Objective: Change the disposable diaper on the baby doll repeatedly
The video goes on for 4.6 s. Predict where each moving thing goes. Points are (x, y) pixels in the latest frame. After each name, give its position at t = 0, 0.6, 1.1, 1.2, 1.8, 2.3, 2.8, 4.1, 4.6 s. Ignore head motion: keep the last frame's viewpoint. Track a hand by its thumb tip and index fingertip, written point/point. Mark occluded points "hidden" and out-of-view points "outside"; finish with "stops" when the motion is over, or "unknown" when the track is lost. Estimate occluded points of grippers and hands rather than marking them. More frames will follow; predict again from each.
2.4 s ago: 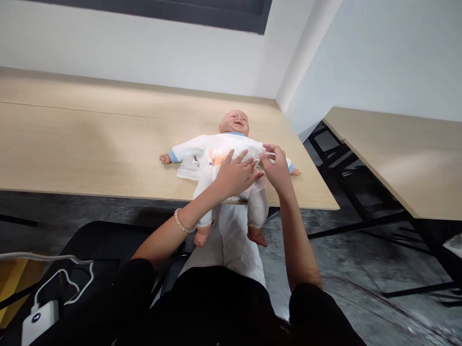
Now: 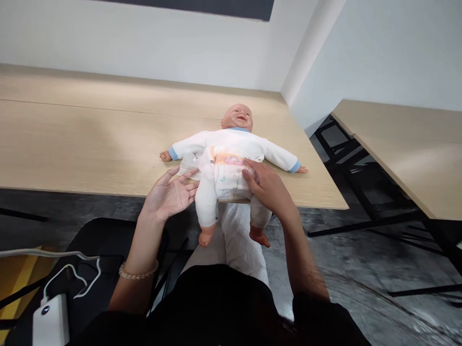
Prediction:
left hand: (183, 167)/(198, 170) (191, 159)/(186, 154) (208, 158)/(204, 162) (207, 158)/(205, 162) (204, 162)/(191, 158) (206, 158)/(200, 154) (206, 155)/(204, 153) (221, 165)/(212, 157) (222, 164)/(223, 157)
right hand: (243, 171)/(240, 161) (243, 172)/(241, 163) (197, 158)/(201, 146) (198, 157)/(198, 152) (193, 150)/(192, 157) (199, 151)/(195, 148) (202, 152)/(196, 141) (229, 153)/(229, 144) (229, 156)/(233, 147)

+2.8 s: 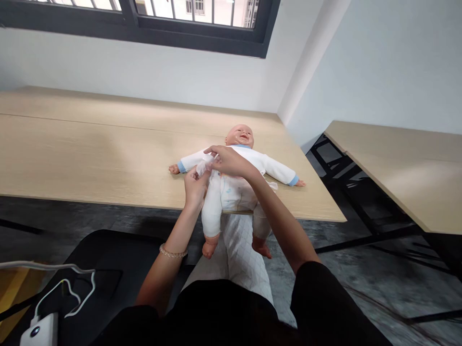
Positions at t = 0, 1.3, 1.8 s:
left hand: (214, 168)/(211, 166) (227, 177)/(219, 170) (228, 177)/(228, 170)
right hand: (210, 166)/(204, 155) (234, 167)/(234, 159) (234, 170)/(238, 162)

